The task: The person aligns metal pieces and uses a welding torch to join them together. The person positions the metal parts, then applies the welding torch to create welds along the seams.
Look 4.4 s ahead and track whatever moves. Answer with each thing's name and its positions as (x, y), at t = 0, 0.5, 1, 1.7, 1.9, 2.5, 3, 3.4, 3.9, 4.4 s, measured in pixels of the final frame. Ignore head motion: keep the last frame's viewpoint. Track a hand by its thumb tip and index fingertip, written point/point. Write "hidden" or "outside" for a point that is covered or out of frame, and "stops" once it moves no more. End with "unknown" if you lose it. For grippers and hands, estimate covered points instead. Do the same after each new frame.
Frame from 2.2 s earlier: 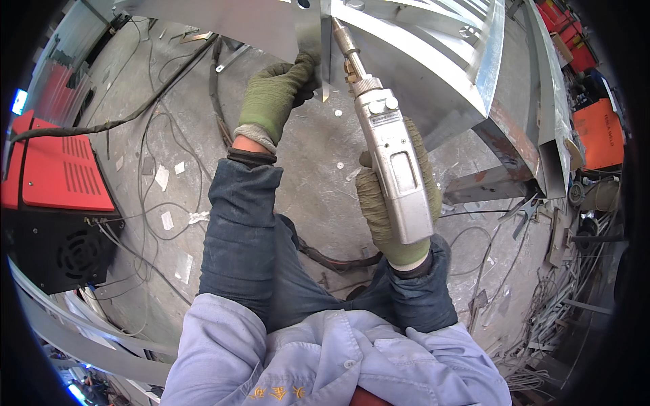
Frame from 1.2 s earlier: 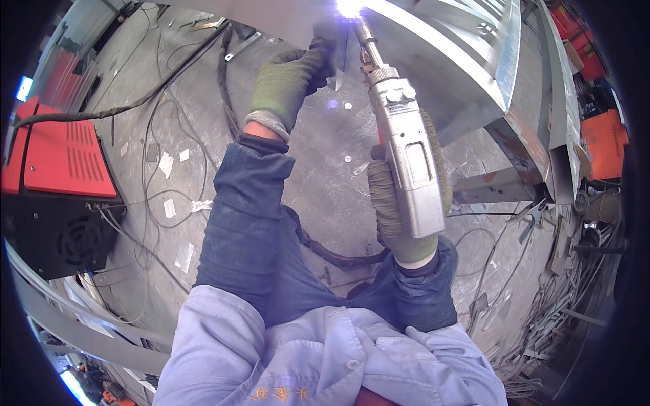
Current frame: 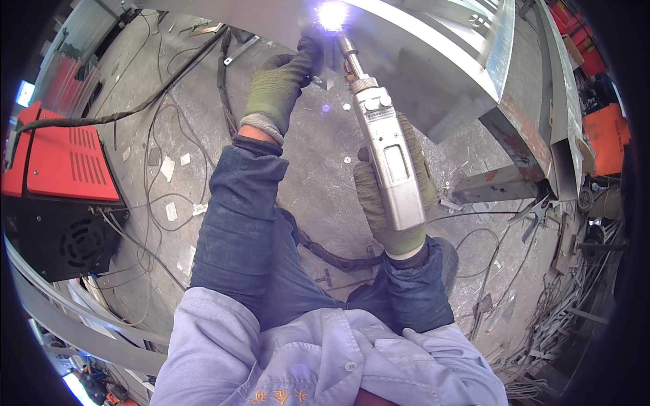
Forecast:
silver handheld welding torch: (385, 144) (384, 147) (384, 147) (387, 150) (387, 151) (385, 151) (385, 149) (378, 150) (374, 153) (372, 154)
thick black wrapped torch cable: (231, 127) (231, 127) (231, 127) (266, 194) (269, 198) (263, 194) (230, 192) (206, 188) (196, 187) (196, 186)
left hand: (313, 40)/(306, 67) (311, 40)/(308, 67) (301, 42)/(308, 69) (288, 225)/(292, 213) (284, 226)/(287, 219) (279, 220)/(279, 218) (253, 211)/(249, 209) (212, 193)/(207, 186) (195, 190)/(190, 182) (194, 191)/(190, 183)
right hand: (362, 165)/(386, 125) (361, 164)/(382, 128) (360, 167)/(380, 130) (362, 170)/(385, 129) (362, 170)/(387, 130) (360, 171)/(369, 147) (360, 173)/(384, 135) (355, 173)/(380, 135) stops

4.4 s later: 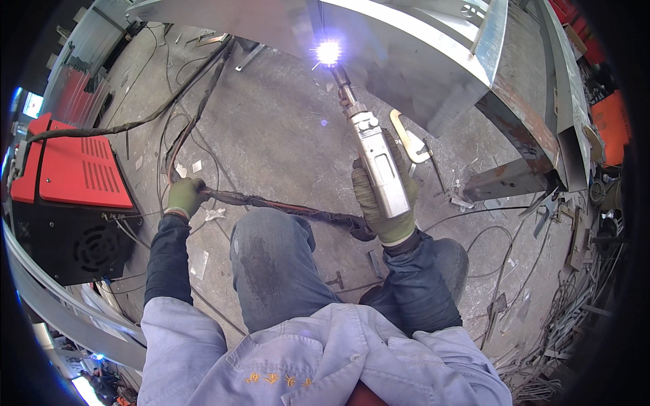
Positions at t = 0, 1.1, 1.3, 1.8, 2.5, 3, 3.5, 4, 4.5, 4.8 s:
silver handheld welding torch: (375, 152) (373, 156) (373, 157) (372, 158) (399, 184) (383, 132) (380, 124) (375, 123) stops
thick black wrapped torch cable: (207, 192) (208, 192) (207, 192) (208, 192) (222, 216) (202, 211) stops
left hand: (206, 196)/(202, 189) (207, 196)/(202, 187) (207, 196)/(202, 186) (207, 197)/(202, 188) (236, 186)/(231, 174) (387, 214)/(379, 190) (376, 200)/(375, 188) stops
right hand: (354, 172)/(381, 133) (356, 174)/(378, 136) (355, 174)/(381, 134) (355, 175)/(381, 136) (375, 217)/(400, 169) (355, 159)/(390, 110) (349, 152)/(386, 104) (345, 148)/(386, 102) (348, 149)/(384, 107) (350, 150)/(384, 108)

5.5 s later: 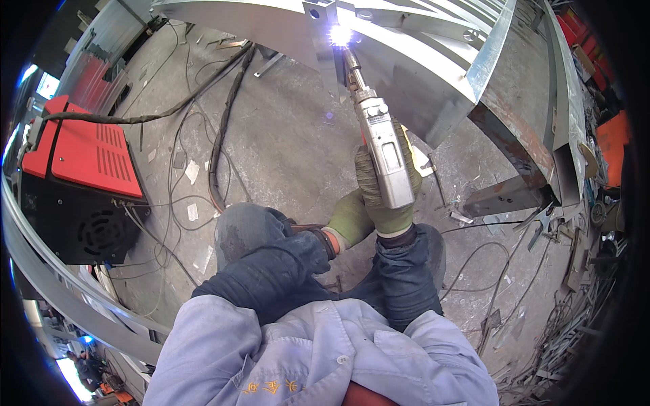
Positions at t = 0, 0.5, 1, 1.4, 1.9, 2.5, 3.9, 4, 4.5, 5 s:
silver handheld welding torch: (381, 141) (380, 144) (380, 146) (380, 148) (381, 151) (380, 152) (379, 156) stops
left hand: (379, 206)/(380, 195) (378, 208)/(381, 197) (379, 211)/(379, 199) (377, 212)/(381, 200) (376, 214)/(380, 205) (377, 218)/(379, 208) (376, 230)/(379, 217) (375, 231)/(379, 217) (376, 232)/(380, 219) (377, 235)/(380, 223)
right hand: (356, 160)/(388, 123) (357, 162)/(387, 127) (358, 161)/(388, 128) (358, 163)/(388, 128) (358, 165)/(387, 130) (357, 167)/(387, 133) (361, 170)/(377, 146) (360, 170)/(381, 142) stops

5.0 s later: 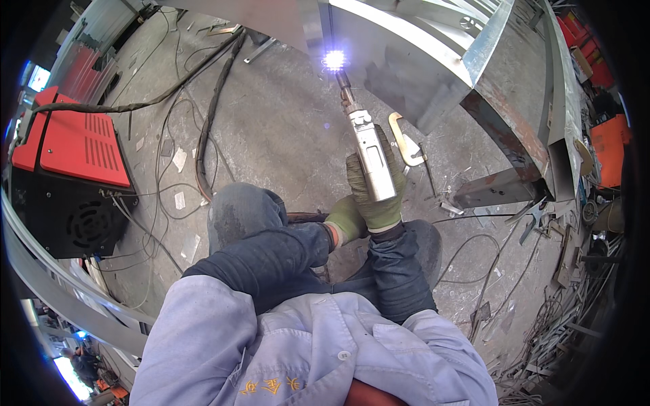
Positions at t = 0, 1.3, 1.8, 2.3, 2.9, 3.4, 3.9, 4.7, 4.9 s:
silver handheld welding torch: (369, 145) (370, 150) (334, 182) (291, 19) hidden outside outside outside outside
thick black wrapped torch cable: (206, 193) (205, 190) (215, 189) (218, 192) (234, 243) (335, 276) (340, 284) (330, 292) (332, 288)
left hand: (365, 224)/(369, 211) (367, 237)/(368, 228) (353, 278)/(356, 268) (340, 295)/(342, 268) (221, 261)/(218, 239) (377, 316)/(365, 288) (382, 317)/(368, 295) (372, 313)/(359, 298) (377, 313)/(366, 294)
right hand: (348, 160)/(376, 127) (351, 163)/(372, 141) (322, 198)/(340, 174) (227, 59)/(263, 37) unknown

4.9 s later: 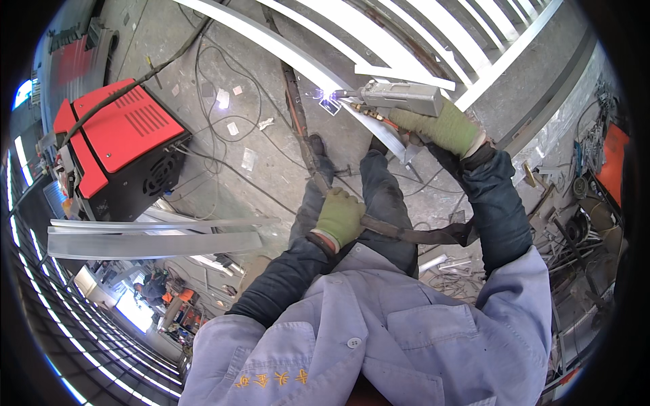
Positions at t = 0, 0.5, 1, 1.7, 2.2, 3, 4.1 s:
silver handheld welding torch: (396, 98) (398, 98) (401, 100) (403, 103) (406, 108) (529, 323) (198, 306)
thick black wrapped torch cable: (345, 211) (346, 212) (349, 212) (353, 211) (354, 212) (270, 152) (189, 83)
left hand: (361, 222)/(357, 215) (362, 224)/(358, 214) (366, 223)/(361, 213) (369, 225)/(367, 212) (371, 225)/(367, 213) (265, 156)/(260, 140) (162, 57)/(163, 38)
right hand: (393, 116)/(390, 104) (396, 117)/(392, 99) (397, 122)/(395, 102) (400, 123)/(399, 108) (404, 129)/(399, 112) (514, 324)/(511, 293) (194, 300)/(214, 281)

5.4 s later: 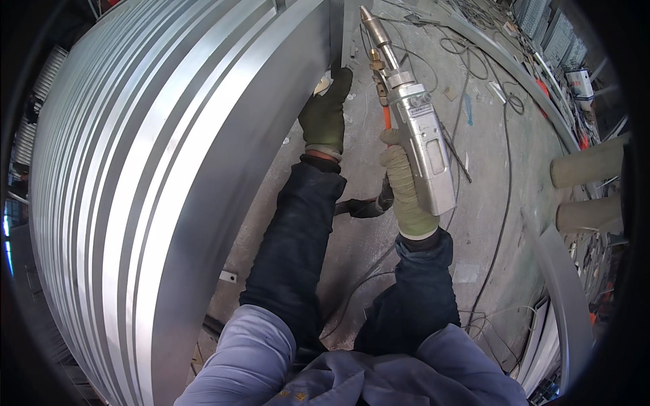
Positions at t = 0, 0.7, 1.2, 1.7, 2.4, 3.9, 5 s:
silver handheld welding torch: (418, 132) (398, 122) (391, 109) (389, 106) (384, 106) (370, 110) (370, 113)
thick black wrapped torch cable: (357, 208) (349, 199) (347, 194) (344, 189) (341, 188) (355, 196) (302, 221)
left hand: (346, 73)/(339, 72) (353, 67)/(333, 59) (349, 66)/(335, 58) (351, 74)/(335, 66) (343, 74)/(336, 59) (345, 192)/(328, 189) (259, 103)/(222, 83)
right hand: (391, 155)/(397, 132) (374, 143)/(380, 121) (362, 125)/(365, 108) (360, 123)/(362, 108) (357, 122)/(356, 112) (348, 126)/(373, 91) (347, 126)/(373, 91)

